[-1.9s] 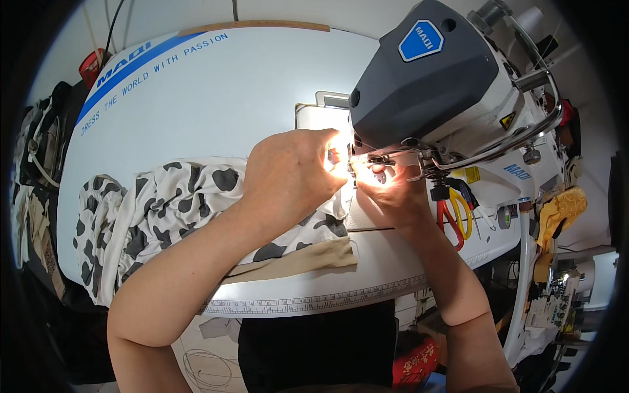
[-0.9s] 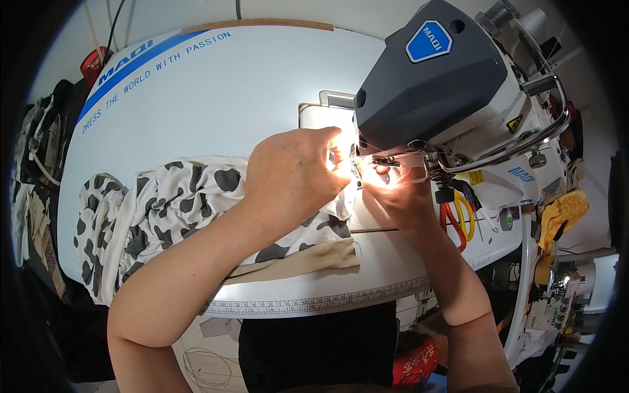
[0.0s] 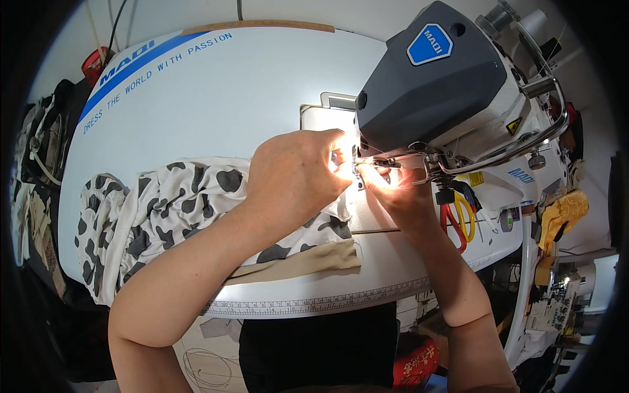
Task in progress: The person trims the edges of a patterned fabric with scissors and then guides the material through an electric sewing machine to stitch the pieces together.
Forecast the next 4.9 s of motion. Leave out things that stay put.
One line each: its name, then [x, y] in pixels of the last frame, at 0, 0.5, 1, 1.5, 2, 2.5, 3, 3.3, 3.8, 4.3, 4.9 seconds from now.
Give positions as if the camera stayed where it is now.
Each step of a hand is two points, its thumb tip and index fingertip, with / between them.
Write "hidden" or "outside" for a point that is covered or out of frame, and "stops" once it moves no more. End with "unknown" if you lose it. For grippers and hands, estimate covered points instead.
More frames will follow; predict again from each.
left hand: [335, 171]/[333, 154] [340, 168]/[333, 156] [347, 172]/[337, 153] [345, 181]/[334, 166] [341, 179]/[330, 167] [343, 176]/[329, 160] [346, 174]/[332, 155] [344, 173]/[331, 158] stops
right hand: [375, 175]/[368, 162] [364, 177]/[373, 159] [384, 165]/[387, 155] [362, 192]/[368, 189] [369, 192]/[370, 188] [367, 184]/[368, 164] [367, 188]/[363, 169] [373, 182]/[365, 165] [376, 184]/[362, 165] [373, 178]/[377, 160] [367, 182]/[371, 160]

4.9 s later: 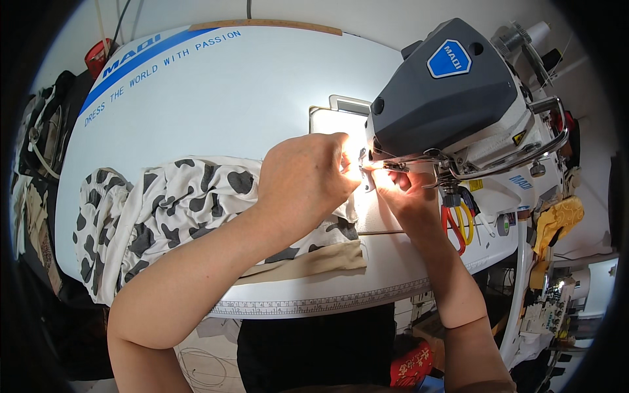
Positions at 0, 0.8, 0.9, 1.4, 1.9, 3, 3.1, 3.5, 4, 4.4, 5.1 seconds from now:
left hand: [346, 175]/[335, 161] [348, 179]/[335, 160] [349, 178]/[337, 159] [347, 173]/[339, 160] [337, 173]/[332, 165] [336, 167]/[325, 161] [335, 170]/[326, 161] [333, 176]/[332, 159] [339, 174]/[332, 162] [350, 174]/[346, 160] [352, 175]/[343, 155]
right hand: [370, 185]/[374, 163] [368, 179]/[370, 160] [368, 178]/[371, 158] [367, 183]/[377, 153] [363, 187]/[375, 155] [554, 182]/[545, 176] [555, 187]/[548, 179] [551, 197]/[546, 189] [406, 227]/[406, 214] [384, 177]/[389, 176] [378, 178]/[372, 165]

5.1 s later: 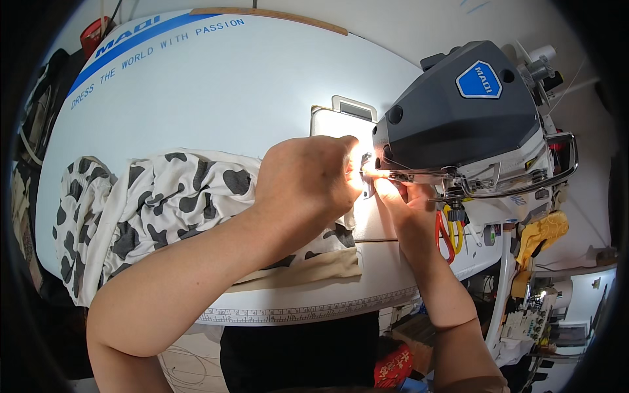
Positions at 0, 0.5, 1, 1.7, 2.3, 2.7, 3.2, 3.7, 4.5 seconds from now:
right hand: [374, 184]/[369, 170] [375, 182]/[369, 172] [375, 181]/[369, 172] [364, 193]/[375, 180] [359, 199]/[367, 187] [371, 188]/[373, 170] [369, 189]/[371, 177] [372, 190]/[368, 173] [365, 196]/[360, 166]

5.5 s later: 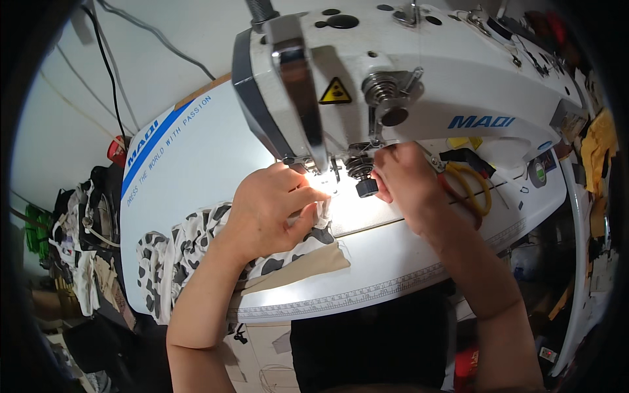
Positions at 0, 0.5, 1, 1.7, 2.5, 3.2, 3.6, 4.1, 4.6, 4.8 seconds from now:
cow-print garment with beige band: [218, 234] [205, 236] [195, 238] [206, 236] stops
left hand: [308, 207]/[318, 203] [308, 207]/[306, 201] [297, 208]/[301, 204] [287, 223]/[310, 206] [294, 234]/[319, 220] [291, 224]/[314, 213] [288, 222]/[310, 211] [289, 222]/[311, 207] [291, 223]/[315, 205] [288, 227]/[310, 208]
right hand: [366, 156]/[370, 160] [366, 172]/[370, 156] [353, 193]/[351, 184] [353, 188]/[355, 181] [370, 212]/[374, 216] [366, 195]/[366, 189] [363, 186]/[362, 173] [370, 179]/[366, 176] [372, 179]/[365, 168] [367, 180]/[363, 167]

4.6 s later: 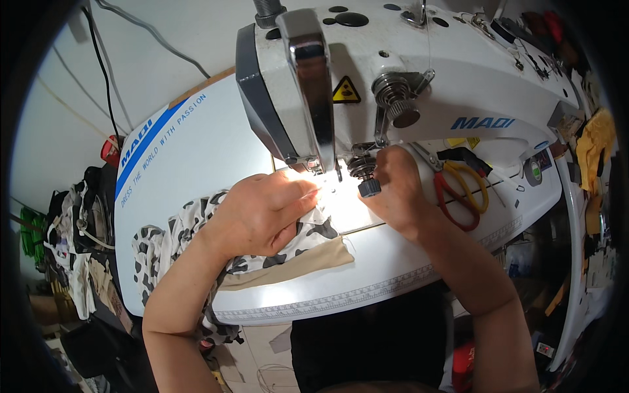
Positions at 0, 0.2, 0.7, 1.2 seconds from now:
left hand: [289, 216]/[313, 198] [286, 221]/[308, 202] [288, 219]/[311, 201] [314, 223]/[317, 207]
right hand: [369, 174]/[363, 162] [364, 175]/[361, 162] [367, 178]/[358, 163] [368, 182]/[368, 175]

